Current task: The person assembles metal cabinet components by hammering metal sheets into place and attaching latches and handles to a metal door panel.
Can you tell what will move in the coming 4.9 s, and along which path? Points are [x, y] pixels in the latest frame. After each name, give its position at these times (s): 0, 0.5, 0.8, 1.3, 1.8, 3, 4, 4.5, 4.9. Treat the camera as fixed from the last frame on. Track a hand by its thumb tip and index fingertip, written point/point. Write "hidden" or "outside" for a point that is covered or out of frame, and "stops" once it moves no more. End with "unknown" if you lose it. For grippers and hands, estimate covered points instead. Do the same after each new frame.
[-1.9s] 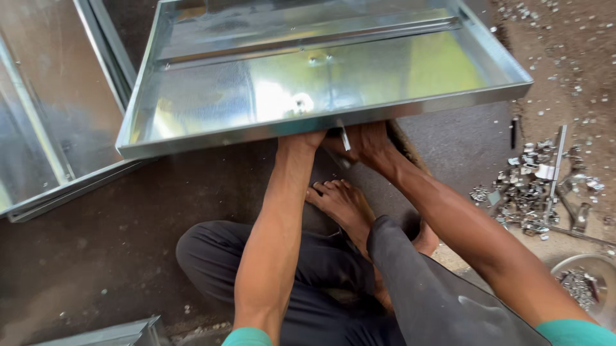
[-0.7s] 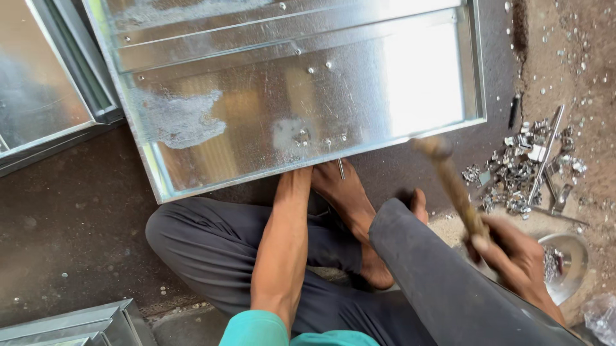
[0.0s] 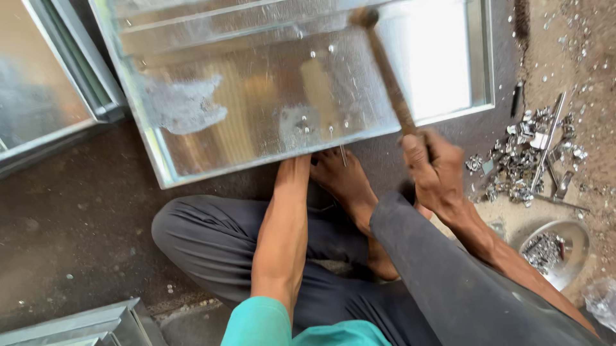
metal door panel with fitted latch: [294, 56] [298, 46] [294, 44] [295, 37] [328, 36] [338, 36] [349, 24] [309, 60] [58, 199]
wooden-handled ball-peen hammer: [387, 77] [380, 71] [369, 93] [406, 77] [470, 47] [404, 55] [421, 119] [341, 114] [341, 114]
left hand: [286, 91]/[293, 87] [289, 90]/[294, 88] [289, 91]/[293, 88] [292, 90]/[295, 88] [315, 92]/[316, 90] [332, 124]/[371, 67] [330, 116]/[368, 67] [292, 136]/[289, 126] unknown
right hand: [408, 141]/[403, 150] [400, 124]/[402, 149] [387, 143]/[399, 151] [415, 142]/[413, 132] [430, 120]/[453, 114] [424, 109]/[420, 131] [427, 167]/[422, 174] [405, 130]/[438, 89] [166, 204]/[105, 162]

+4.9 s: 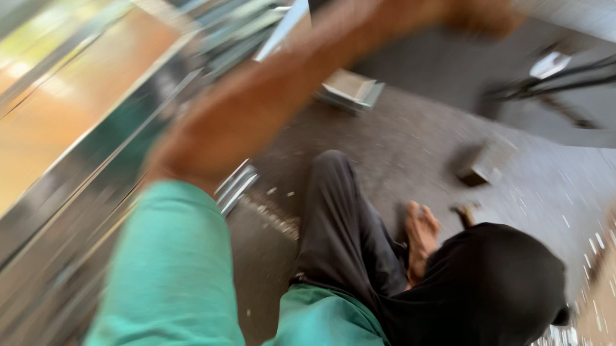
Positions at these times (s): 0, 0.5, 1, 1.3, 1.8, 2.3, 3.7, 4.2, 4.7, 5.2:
metal door panel with fitted latch: [501, 67] [252, 87] [65, 101] [88, 96] [54, 99] [54, 99] hidden hidden hidden hidden
plain sheet-metal door panel: [346, 88] [346, 88] [346, 88] [346, 88] [346, 88] outside outside [603, 122] [512, 142] [537, 162]
steel anvil block: [484, 163] [484, 163] [484, 163] [484, 163] [484, 163] [484, 163] [499, 146] [482, 190] hidden hidden
right hand: [411, 124]/[428, 82] [200, 84]/[175, 47] [140, 70]/[137, 59] [162, 46]/[161, 52] [334, 35]/[346, 1] outside [494, 115]/[538, 116] [464, 205]/[509, 185] [536, 254]/[525, 254] outside

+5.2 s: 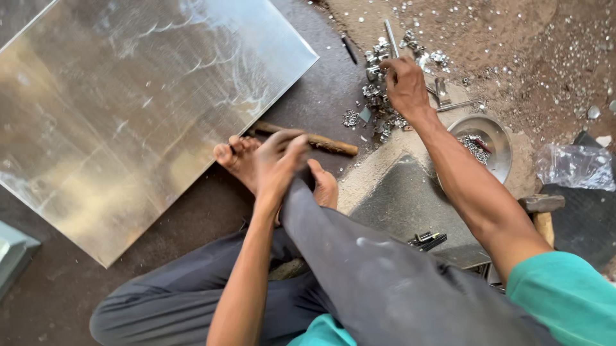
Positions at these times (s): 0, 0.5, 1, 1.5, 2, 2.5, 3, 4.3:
wooden-handled ball-peen hammer: [308, 140] [308, 140] [308, 140] [349, 151] [348, 135] [339, 160] stops
sliding bolt latch with hasp: [395, 53] [395, 53] [395, 53] [395, 53] [395, 53] [383, 57] [411, 73] [233, 129]
small metal latch staple: hidden [418, 130] [307, 117] [299, 122] [303, 115] [262, 131] [194, 134] [194, 134]
small metal latch brackets: hidden [325, 137] [293, 151] [282, 135] [286, 125] [249, 136] [176, 144] [227, 147]
left hand: [299, 140]/[299, 134] [343, 139]/[334, 144] [286, 126]/[293, 142] [295, 130]/[287, 130] [304, 120]/[287, 121] [265, 131]/[260, 128] [165, 157]/[149, 146] [183, 136]/[174, 123]
right hand: [386, 71]/[381, 66] [412, 133]/[418, 125] [309, 129]/[313, 122] [365, 174]/[364, 164] [359, 158]/[361, 138] [370, 72]/[390, 45] [398, 80]/[393, 55] [244, 117]/[235, 124]

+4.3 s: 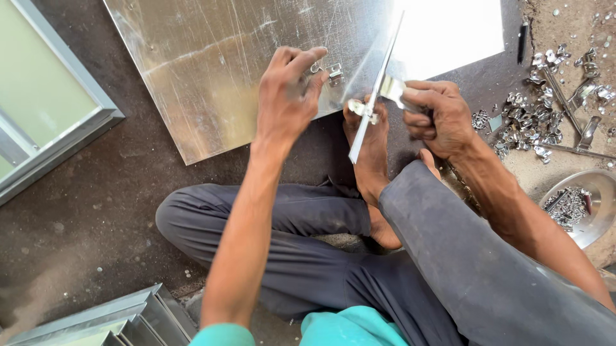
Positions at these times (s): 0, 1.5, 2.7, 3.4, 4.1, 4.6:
sliding bolt latch with hasp: [375, 91] [333, 72] [323, 75] [320, 76] [328, 73] [329, 73]
black marker pen: [522, 42] [522, 42] [522, 42] [522, 42] [529, 19] [366, 74]
small metal latch staple: [335, 74] hidden [356, 70] [349, 82] [359, 70] [359, 70]
small metal latch brackets: [360, 109] [314, 74] [325, 93] stops
left hand: [325, 75]/[323, 55] [324, 133]/[325, 119] [318, 107]/[314, 91] [311, 25]/[296, 15] [330, 62]/outside [327, 76]/[295, 20]
right hand: [408, 89]/[388, 89] [359, 89]/[345, 83] [355, 91]/[336, 64] [362, 88]/[330, 68] [525, 28]/[543, 9] [362, 75]/[363, 64]

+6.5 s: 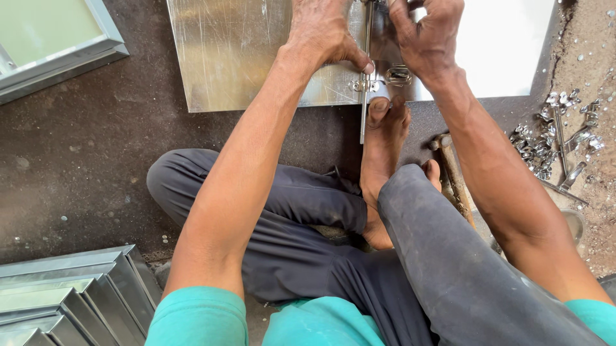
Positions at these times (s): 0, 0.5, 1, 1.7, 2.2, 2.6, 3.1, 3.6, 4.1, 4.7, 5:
sliding bolt latch with hasp: [368, 72] [367, 72] [366, 74] [375, 72] [375, 70] [368, 65] [368, 65] [368, 65] [368, 65] [312, 136] [306, 121]
black marker pen: [404, 6] [399, 9] [407, 10] [434, 87] [436, 81] [448, 92] [417, 87] [426, 79] [436, 89] [441, 113] [457, 104]
small metal latch staple: [398, 75] [398, 75] [398, 75] [398, 75] [398, 75] [398, 75] [398, 75] [398, 72] [397, 77] [425, 116] [438, 105]
small metal latch brackets: [364, 86] [364, 86] [364, 86] [364, 86] [364, 86] [364, 86] [364, 86] [364, 86] [364, 86] [310, 109] [283, 120]
left hand: [368, 73]/[351, 0] [368, 76]/outside [366, 80]/outside [382, 75]/[351, 26] [377, 70]/[355, 46] [370, 76]/[371, 57] [391, 91]/[398, 69] [391, 89]/[394, 70] [387, 84]/[391, 55] [331, 141]/[363, 124] [328, 148]/[354, 125]
right hand: outside/[395, 5] outside [400, 11]/[396, 6] [434, 86]/[421, 84] [422, 88]/[411, 87] [433, 93]/[435, 85] [411, 92]/[416, 78] [415, 80]/[420, 72] [423, 99]/[426, 94] [440, 117]/[443, 110] [458, 110]/[473, 105]

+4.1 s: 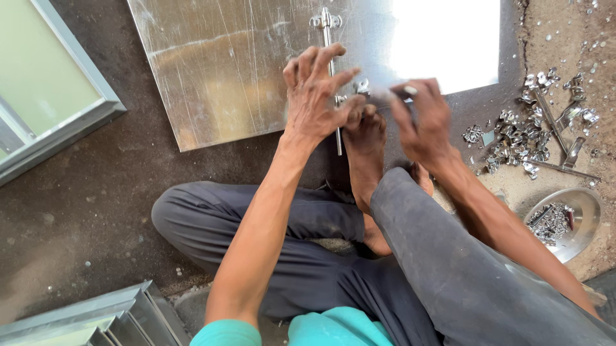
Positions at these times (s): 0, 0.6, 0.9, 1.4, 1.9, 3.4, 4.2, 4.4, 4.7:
plain sheet-metal door panel: [318, 43] [318, 43] [318, 43] [296, 55] [331, 68] [330, 82] stops
wooden-handled ball-peen hammer: [435, 178] [435, 178] [435, 178] [435, 178] [435, 178] [440, 167] [447, 132] [447, 138] [387, 132]
sliding bolt latch with hasp: [333, 82] [293, 158] [285, 145] [293, 143] stops
black marker pen: [399, 92] [412, 112] [429, 99] [409, 76] hidden hidden hidden hidden hidden
small metal latch staple: [362, 87] [398, 117] [409, 105] [427, 83] hidden hidden hidden hidden hidden
small metal latch brackets: [340, 99] [291, 131] [265, 148] [262, 143] [262, 143] [262, 143] hidden hidden hidden
dark steel punch: hidden hidden hidden [321, 179] [321, 179] [323, 187] [384, 58] [357, 53] [305, 58]
left hand: [354, 96]/[351, 69] [315, 158]/[340, 137] [314, 164]/[333, 139] [231, 84]/[251, 97] [267, 119]/[272, 112] [321, 186]/[319, 178] [374, 55]/[367, 45] [352, 57]/[361, 53] [310, 59]/[306, 39]
right hand: [391, 103]/[393, 98] [412, 115]/[414, 109] [433, 103]/[446, 96] [512, 38]/[493, 54] [468, 78]/[463, 88] [448, 196]/[463, 182] [450, 178]/[449, 160] [448, 183]/[451, 163] [375, 144]/[377, 137]

